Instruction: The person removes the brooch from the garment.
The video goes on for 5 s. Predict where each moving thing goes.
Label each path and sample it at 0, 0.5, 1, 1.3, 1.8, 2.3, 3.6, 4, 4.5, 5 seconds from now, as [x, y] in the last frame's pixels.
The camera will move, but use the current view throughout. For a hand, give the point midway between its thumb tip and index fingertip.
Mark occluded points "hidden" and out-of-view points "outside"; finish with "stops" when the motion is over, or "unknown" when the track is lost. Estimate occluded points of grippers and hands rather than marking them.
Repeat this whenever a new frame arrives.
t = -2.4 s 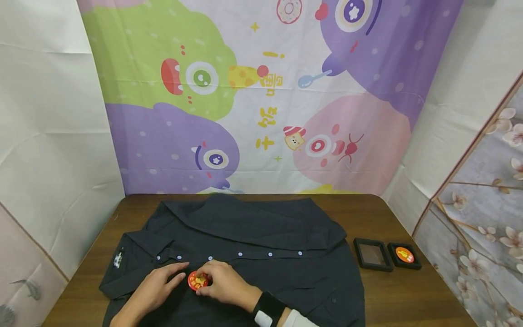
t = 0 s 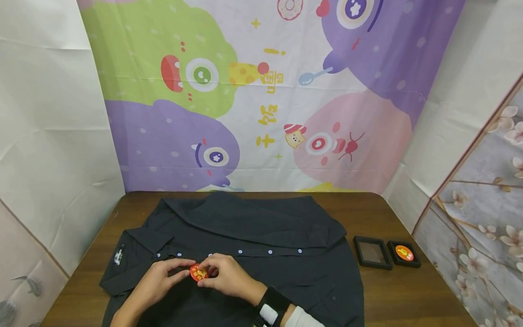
round red and yellow brooch: [199, 272] [199, 269] [198, 266] [198, 266] [196, 264] [199, 265] [200, 260] stops
left hand: [196, 262] [195, 258] [194, 256] [194, 255] [193, 255] [195, 255] stops
right hand: [199, 272] [200, 268] [198, 265] [198, 263] [199, 260] [201, 258] stops

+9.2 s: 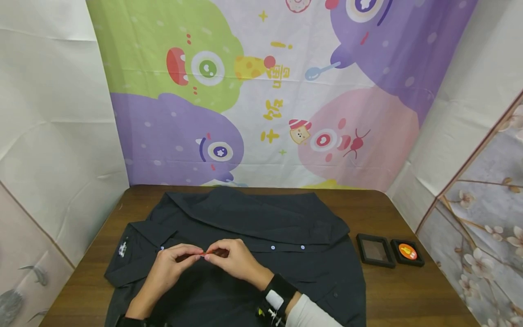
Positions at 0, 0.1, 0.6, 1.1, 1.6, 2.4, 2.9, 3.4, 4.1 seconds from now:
round red and yellow brooch: [206, 255] [206, 256] [209, 256] [211, 255] [212, 251] [217, 246] [220, 245] [224, 243] [227, 243]
right hand: [206, 251] [206, 252] [207, 254] [209, 253] [209, 251] [213, 246] [215, 245] [219, 243] [222, 242]

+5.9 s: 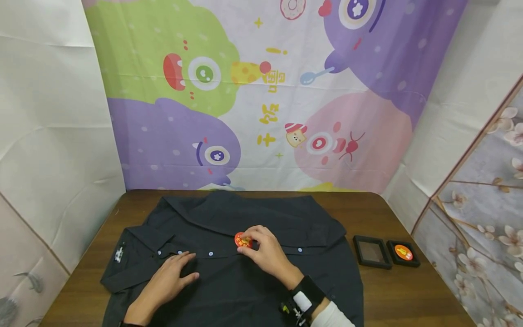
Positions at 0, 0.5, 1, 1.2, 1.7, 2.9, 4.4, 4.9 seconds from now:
round red and yellow brooch: [244, 240] [248, 239] [253, 239] [255, 238] [261, 237] [276, 234] [298, 230] [307, 228]
right hand: [238, 241] [242, 240] [247, 238] [248, 238] [254, 237] [269, 234] [290, 228] [297, 227]

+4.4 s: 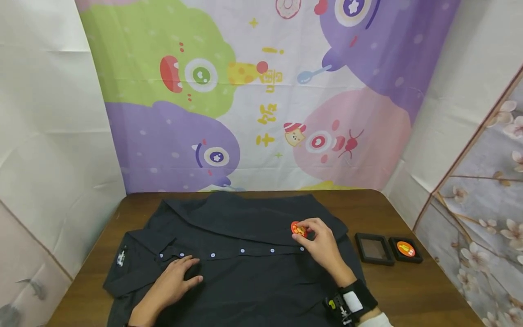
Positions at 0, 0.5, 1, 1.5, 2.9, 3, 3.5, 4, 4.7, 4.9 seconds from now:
round red and yellow brooch: [299, 229] [308, 227] [314, 228] [322, 228] [342, 231] [344, 232] [352, 236] [359, 239] [367, 243] [369, 244]
right hand: [291, 228] [298, 226] [305, 226] [313, 226] [332, 229] [333, 229] [341, 232] [348, 234] [355, 239] [357, 240]

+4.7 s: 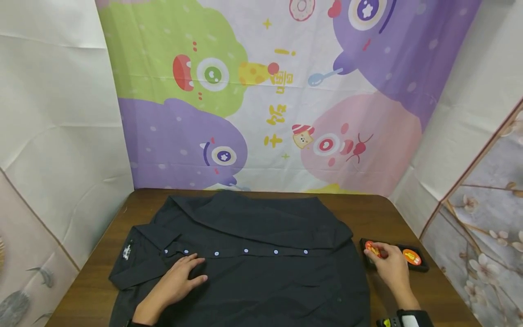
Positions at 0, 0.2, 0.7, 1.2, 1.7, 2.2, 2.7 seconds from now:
right hand: [361, 244] [362, 245] [366, 246] [370, 249] [369, 251] [370, 257] [368, 255]

